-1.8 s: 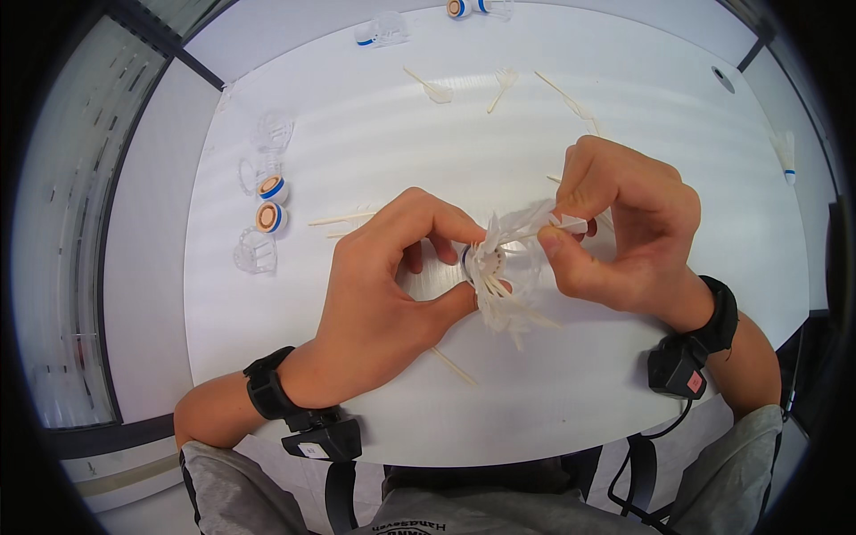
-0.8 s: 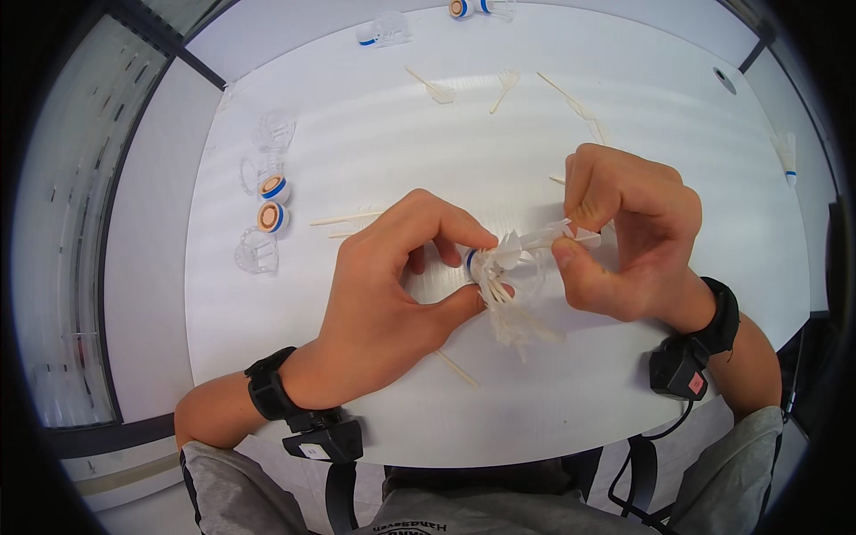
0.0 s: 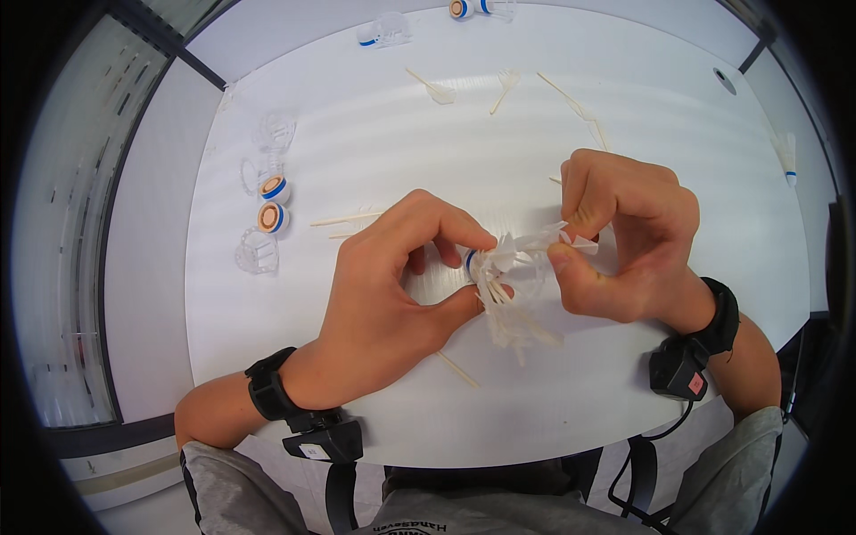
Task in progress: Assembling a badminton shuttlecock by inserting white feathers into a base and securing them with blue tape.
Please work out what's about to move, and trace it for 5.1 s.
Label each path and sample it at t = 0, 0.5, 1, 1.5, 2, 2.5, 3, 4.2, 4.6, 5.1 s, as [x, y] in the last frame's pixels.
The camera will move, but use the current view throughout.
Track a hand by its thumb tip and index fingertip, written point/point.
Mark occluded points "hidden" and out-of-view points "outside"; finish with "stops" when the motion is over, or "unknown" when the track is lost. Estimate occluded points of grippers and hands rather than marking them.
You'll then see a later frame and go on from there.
white feather shuttlecock with blue band: [506, 278] [499, 272] [513, 228] [522, 225] [447, 156] [434, 143] [444, 143] [486, 205] [488, 273] [505, 226]
white feather: [568, 99] [568, 99] [568, 99] [539, 97] [534, 209] [527, 212] [548, 208] [588, 161] [576, 156] [557, 186]
left hand: [490, 287]/[481, 250] [492, 279]/[477, 249] [502, 280]/[479, 231] [509, 279]/[479, 227] [466, 213]/[438, 173] [457, 203]/[433, 165] [468, 225]/[447, 161] [493, 256]/[469, 185] [489, 264]/[469, 232] [474, 261]/[473, 221]
right hand: [550, 253]/[587, 244] [546, 250]/[584, 241] [557, 183]/[558, 172] [568, 164]/[560, 118] [534, 216]/[513, 194] [532, 214]/[516, 192] [534, 211]/[520, 193] [576, 166]/[546, 118] [576, 161]/[547, 167] [555, 196]/[518, 198]

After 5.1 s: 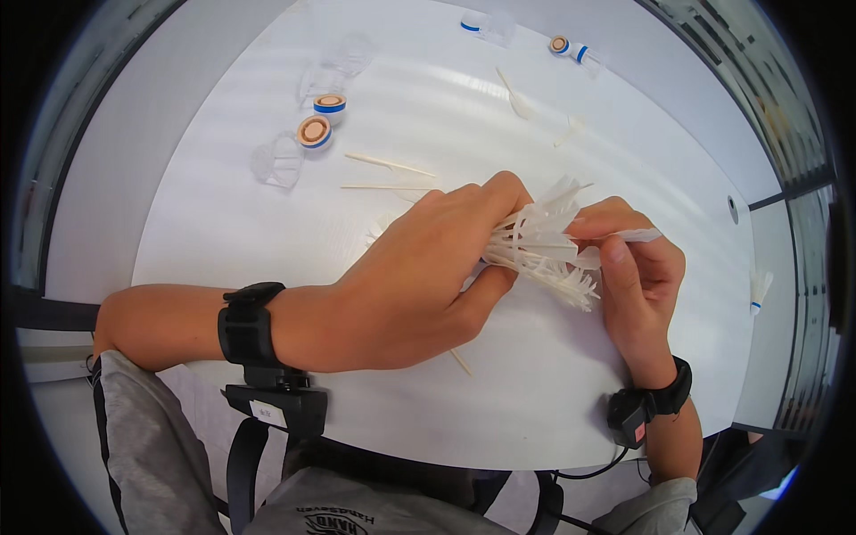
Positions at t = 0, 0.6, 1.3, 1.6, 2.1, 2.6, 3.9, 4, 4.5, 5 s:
white feather shuttlecock with blue band: [540, 247] [533, 273] [541, 269] [543, 269] [540, 276] [541, 280] [540, 286] [541, 291] [540, 298] [539, 301]
white feather: [621, 237] [585, 285] [601, 248] [627, 230] [617, 231] [623, 233] [627, 249] [633, 265] [631, 278] [616, 271]
left hand: [497, 266]/[516, 231] [501, 299]/[529, 258] [501, 301]/[533, 250] [501, 302]/[533, 248] [498, 285]/[538, 240] [496, 288]/[539, 242] [494, 298]/[546, 251] [486, 296]/[551, 253] [491, 307]/[554, 255] [462, 290]/[541, 257]
right hand: [602, 242]/[571, 230] [539, 304]/[537, 284] [564, 263]/[558, 246] [602, 237]/[580, 226] [610, 234]/[582, 222] [612, 234]/[583, 221] [596, 247]/[584, 240] [592, 254]/[584, 247] [582, 269]/[576, 255] [562, 263]/[561, 249]

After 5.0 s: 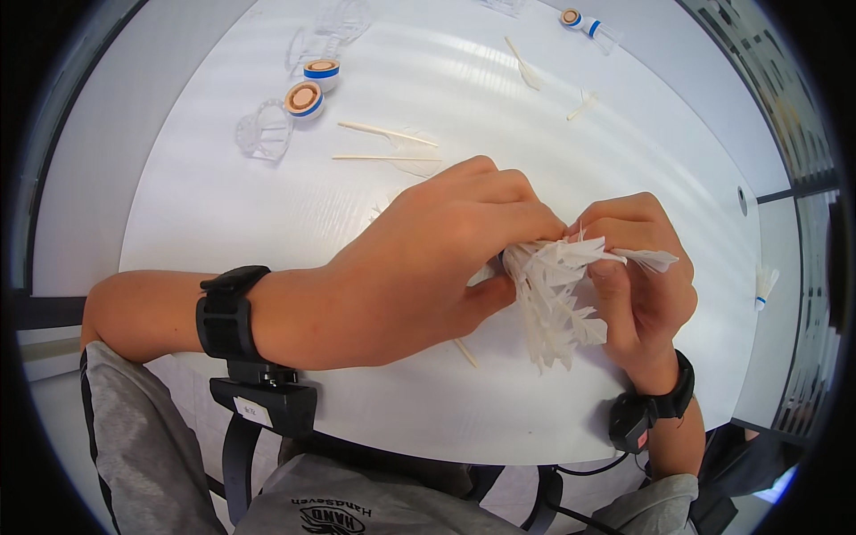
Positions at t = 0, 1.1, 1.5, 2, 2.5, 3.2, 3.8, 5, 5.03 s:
white feather shuttlecock with blue band: [551, 288] [552, 287] [551, 285] [556, 272] [518, 114] [507, 95] [522, 104] [565, 137] [565, 136]
white feather: [637, 258] [612, 251] [610, 249] [616, 237] hidden hidden hidden hidden hidden
white feather: [461, 348] [461, 348] [461, 348] [461, 348] [461, 348] [484, 300] [540, 266] hidden hidden
left hand: [466, 273]/[555, 239] [458, 272]/[558, 242] [469, 270]/[567, 237] [493, 271]/[561, 235] [526, 175]/[512, 135] [541, 157]/[537, 143] [550, 167]/[542, 145] [547, 216]/[545, 172] [548, 216]/[545, 171]
right hand: [578, 247]/[579, 232] [581, 252]/[581, 236] [579, 248]/[579, 231] [579, 244]/[578, 220] [539, 295]/[556, 196] [501, 367]/[498, 302] [501, 323]/[522, 232] [534, 278]/[530, 252] [533, 278]/[530, 252]

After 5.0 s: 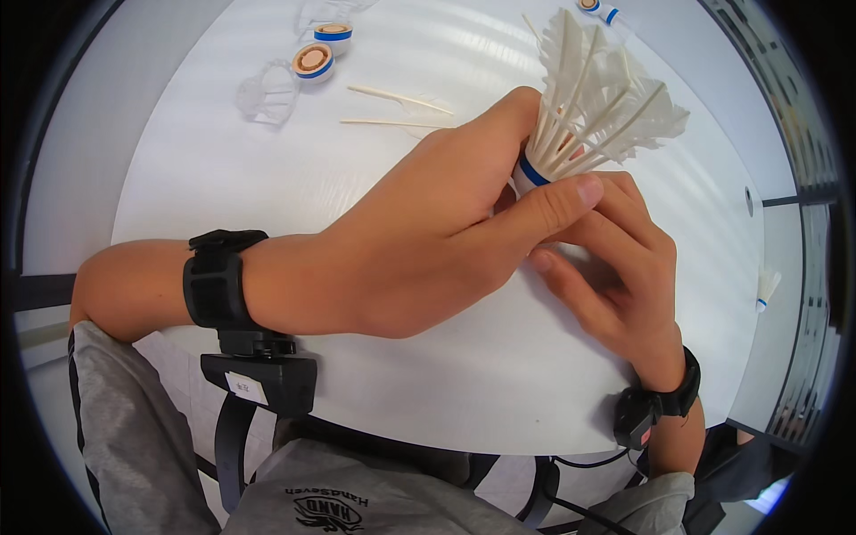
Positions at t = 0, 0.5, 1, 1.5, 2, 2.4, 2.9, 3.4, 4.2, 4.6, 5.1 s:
white feather shuttlecock with blue band: [586, 111] [589, 115] [592, 123] [597, 129] [593, 122] [594, 123] [596, 123] [595, 123] [597, 126] [597, 121] [609, 173]
white feather: hidden hidden [603, 242] [611, 239] [605, 236] [605, 240] [613, 232] [594, 272] [558, 255] [600, 238] [676, 189]
left hand: [567, 190]/[562, 147] [570, 196]/[564, 146] [572, 202]/[568, 144] stops
right hand: [545, 257]/[544, 230] [545, 254]/[546, 220] [556, 239]/[562, 205] [568, 222]/[576, 197] [578, 245]/[577, 190] [568, 236]/[573, 189] [576, 214]/[580, 191] [590, 208]/[590, 186] [571, 231]/[581, 185] [587, 217]/[590, 181] [613, 207]/[630, 177]

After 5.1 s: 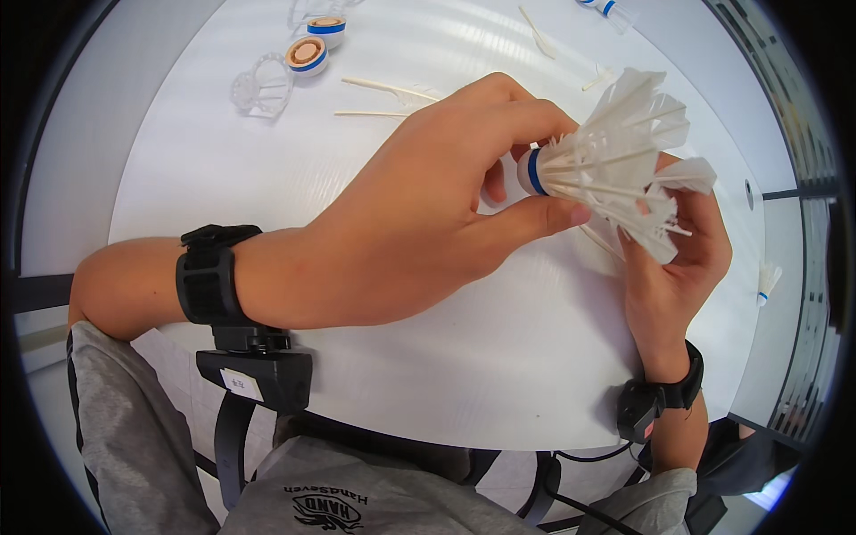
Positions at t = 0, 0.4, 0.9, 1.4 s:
white feather shuttlecock with blue band: [607, 163] [593, 196] [573, 227] [571, 231]
white feather: [675, 178] [678, 195] [666, 200] [655, 204]
left hand: [537, 206]/[565, 153] [536, 217]/[570, 162] [530, 239]/[565, 183] [533, 244]/[568, 188]
right hand: [611, 197]/[628, 167] [638, 199]/[644, 172] [618, 209]/[628, 182] [614, 211]/[613, 187]

